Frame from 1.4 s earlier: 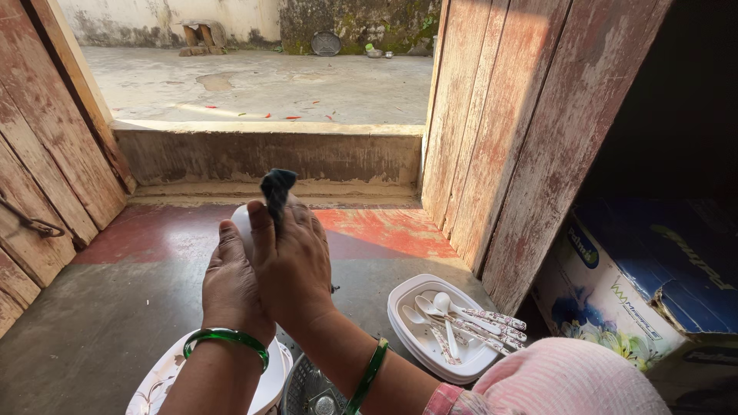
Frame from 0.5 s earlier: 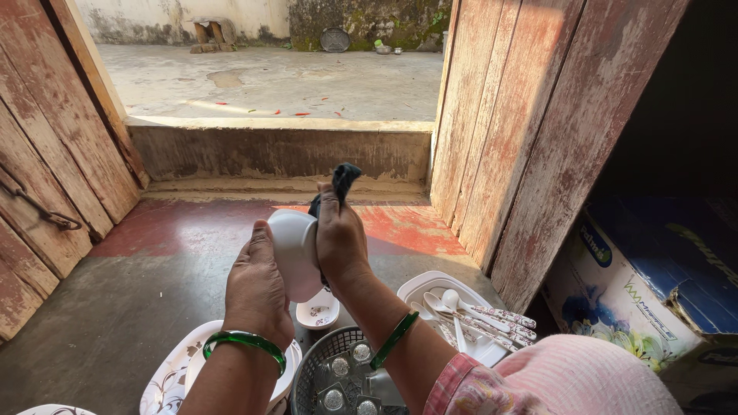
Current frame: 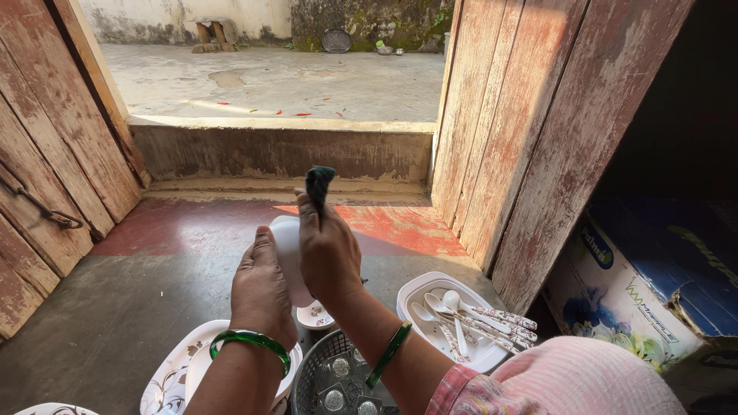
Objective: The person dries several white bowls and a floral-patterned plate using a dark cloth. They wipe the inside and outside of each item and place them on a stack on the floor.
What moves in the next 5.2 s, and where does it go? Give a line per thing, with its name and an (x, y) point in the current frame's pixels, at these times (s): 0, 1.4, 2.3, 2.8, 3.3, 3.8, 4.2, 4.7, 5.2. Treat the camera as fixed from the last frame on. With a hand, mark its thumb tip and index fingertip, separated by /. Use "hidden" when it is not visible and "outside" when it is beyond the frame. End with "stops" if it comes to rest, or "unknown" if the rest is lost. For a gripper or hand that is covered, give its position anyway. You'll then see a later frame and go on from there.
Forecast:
dark cloth: (318, 187) (247, 256) (271, 296) (299, 251) (269, 230) (312, 298) (301, 307) (327, 257) (247, 273)
small white bowl: (291, 256) (247, 268) (248, 304) (258, 291) (254, 301) (275, 275) (285, 268) (246, 295) (225, 319)
left hand: (258, 226)/(284, 233) (226, 226)/(254, 236) (227, 251)/(252, 252) (217, 253)/(246, 265) (234, 258)/(251, 266) (250, 253)/(271, 248) (250, 258)/(268, 248) (217, 271)/(227, 270) (233, 280)/(240, 288)
right hand: (309, 202)/(304, 208) (237, 281)/(237, 273) (241, 250)/(229, 270) (282, 234)/(270, 259) (251, 250)/(268, 253) (315, 238)/(284, 250) (328, 245)/(300, 251) (347, 233)/(343, 227) (261, 282)/(250, 264)

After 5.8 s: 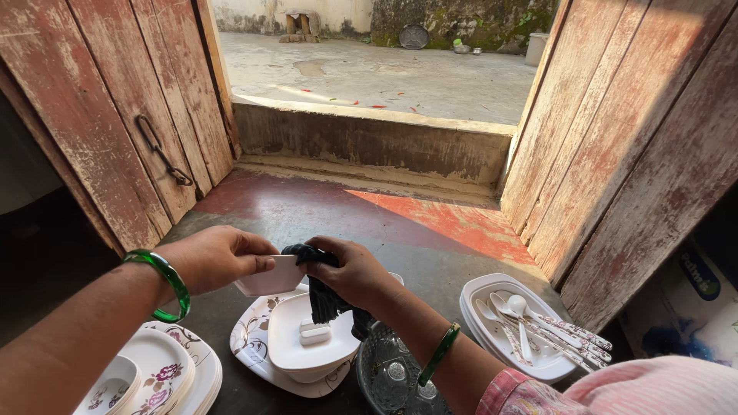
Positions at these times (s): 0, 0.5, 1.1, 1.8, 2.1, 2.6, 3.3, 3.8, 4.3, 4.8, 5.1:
dark cloth: (323, 288) (210, 306) (137, 351) (112, 377) (117, 378) (106, 389) (136, 334) (205, 299) (349, 257) (375, 276) (380, 292)
small white bowl: (272, 274) (195, 303) (113, 350) (77, 383) (83, 380) (79, 385) (102, 360) (102, 360) (102, 360) hidden hidden
left hand: (279, 266)/(279, 261) (179, 337)/(193, 324) (104, 360)/(109, 357) (85, 380)/(66, 385) (83, 381)/(58, 395) (94, 374)/(73, 383) (149, 315)/(147, 322) (211, 281)/(211, 283) (321, 256)/(329, 248) (338, 261)/(351, 250) (346, 264)/(356, 254)
right hand: (301, 268)/(298, 258) (212, 310)/(215, 303) (145, 353)/(145, 347) (116, 377)/(118, 374) (130, 373)/(122, 373) (144, 384)/(117, 377) (154, 333)/(138, 324) (223, 299)/(202, 291) (363, 246)/(348, 248) (388, 277)/(382, 271) (387, 294)/(390, 292)

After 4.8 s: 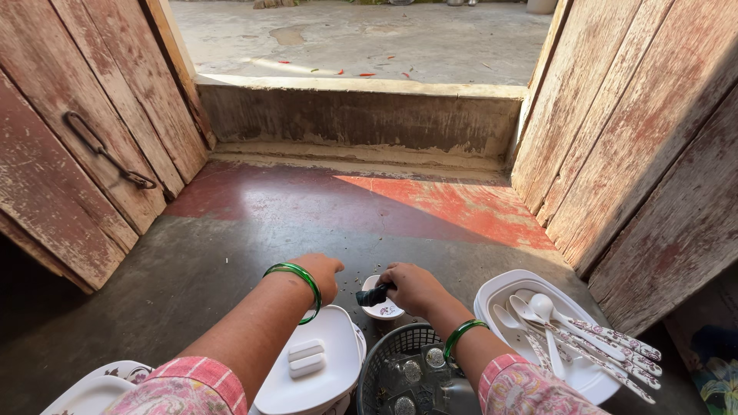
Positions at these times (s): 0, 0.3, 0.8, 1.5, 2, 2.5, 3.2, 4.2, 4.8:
dark cloth: (372, 295) (380, 310) (379, 325) (378, 326) (373, 299) (388, 286) (344, 277) (353, 271) (351, 296)
small white bowl: (382, 300) (382, 300) (382, 300) (382, 292) (375, 284) (367, 264) (304, 244) (359, 276) (357, 267)
left hand: (323, 288)/(339, 269) (335, 287)/(347, 270) (344, 294)/(354, 278) (337, 304)/(353, 287) (342, 300)/(358, 289) (360, 265)/(347, 246) (307, 183)/(328, 223) (362, 207)/(378, 249) (349, 212)/(364, 235)
right hand: (388, 295)/(380, 288) (388, 311)/(391, 308) (390, 326)/(389, 319) (390, 318)/(384, 321) (384, 302)/(381, 296) (381, 257)/(378, 260) (310, 247)/(308, 249) (375, 325)/(330, 269) (373, 323)/(342, 273)

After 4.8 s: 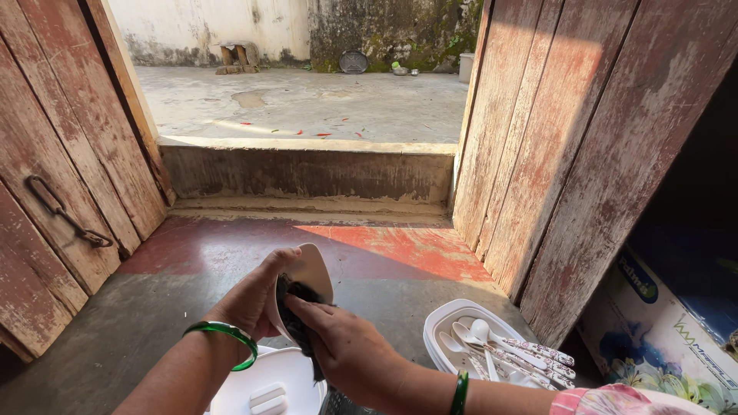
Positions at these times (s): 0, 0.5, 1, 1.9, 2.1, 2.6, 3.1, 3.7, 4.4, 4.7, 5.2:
dark cloth: (296, 314) (307, 296) (320, 294) (344, 254) (305, 284) (346, 246) (317, 294) (312, 279) (314, 278) (316, 294) (336, 254)
small white bowl: (301, 290) (309, 296) (322, 290) (327, 272) (321, 282) (354, 264) (340, 274) (326, 275) (319, 278) (319, 272) (325, 293)
left hand: (294, 248)/(311, 268) (307, 244)/(330, 269) (322, 247)/(338, 264) (298, 249)/(330, 245) (296, 239)/(335, 260) (318, 238)/(346, 240) (322, 238)/(352, 263) (298, 220)/(336, 242) (302, 227)/(336, 244) (305, 223)/(340, 242) (310, 230)/(342, 253)
right hand: (313, 333)/(290, 296) (329, 316)/(304, 301) (308, 306)/(304, 269) (320, 260)/(320, 256) (294, 348)/(298, 311) (331, 250)/(329, 258) (293, 325)/(305, 281) (307, 279)/(306, 251) (313, 299)/(302, 265) (310, 274)/(308, 250) (333, 306)/(309, 303)

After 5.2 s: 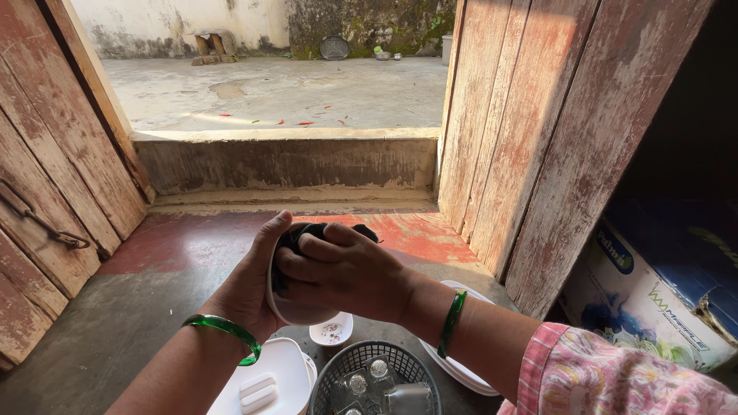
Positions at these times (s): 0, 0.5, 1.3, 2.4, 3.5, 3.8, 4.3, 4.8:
dark cloth: (309, 240) (277, 252) (279, 265) (279, 277) (275, 306) (285, 310) (300, 317) (323, 259)
small white bowl: (302, 279) (285, 267) (286, 273) (294, 268) (294, 272) (317, 248) (309, 271) (314, 273)
left hand: (281, 217)/(318, 239) (263, 206)/(307, 230) (264, 214)/(310, 235) (266, 212)/(310, 235) (270, 224)/(316, 253) (292, 218)/(323, 237) (295, 217)/(335, 243) (295, 232)/(327, 244)
right hand: (309, 290)/(284, 289) (299, 286)/(274, 248) (284, 275)/(273, 250) (272, 304)/(258, 264) (254, 322)/(268, 282) (282, 256)/(286, 245) (281, 340)/(277, 281) (347, 222)/(311, 244)

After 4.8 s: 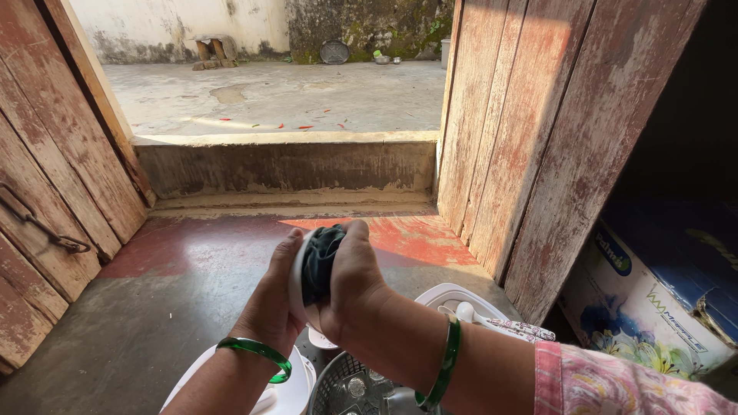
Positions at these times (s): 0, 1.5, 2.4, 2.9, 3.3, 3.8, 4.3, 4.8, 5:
dark cloth: (321, 261) (284, 286) (278, 254) (287, 292) (303, 287) (331, 275) (354, 237) (293, 229) (328, 217)
small white bowl: (311, 274) (284, 277) (278, 259) (287, 277) (294, 283) (285, 271) (287, 254) (318, 273) (331, 281)
left hand: (293, 234)/(325, 246) (264, 216)/(303, 236) (261, 206)/(293, 224) (272, 214)/(308, 236) (274, 230)/(298, 242) (250, 234)/(281, 252) (247, 219)/(262, 235) (291, 249)/(308, 250) (321, 245)/(337, 246)
right hand: (345, 223)/(309, 246) (291, 291)/(265, 281) (268, 276)/(263, 232) (292, 294)/(265, 275) (291, 242)/(278, 262) (301, 241)/(294, 248) (330, 212)/(330, 224) (291, 236)/(296, 238) (327, 206)/(323, 224)

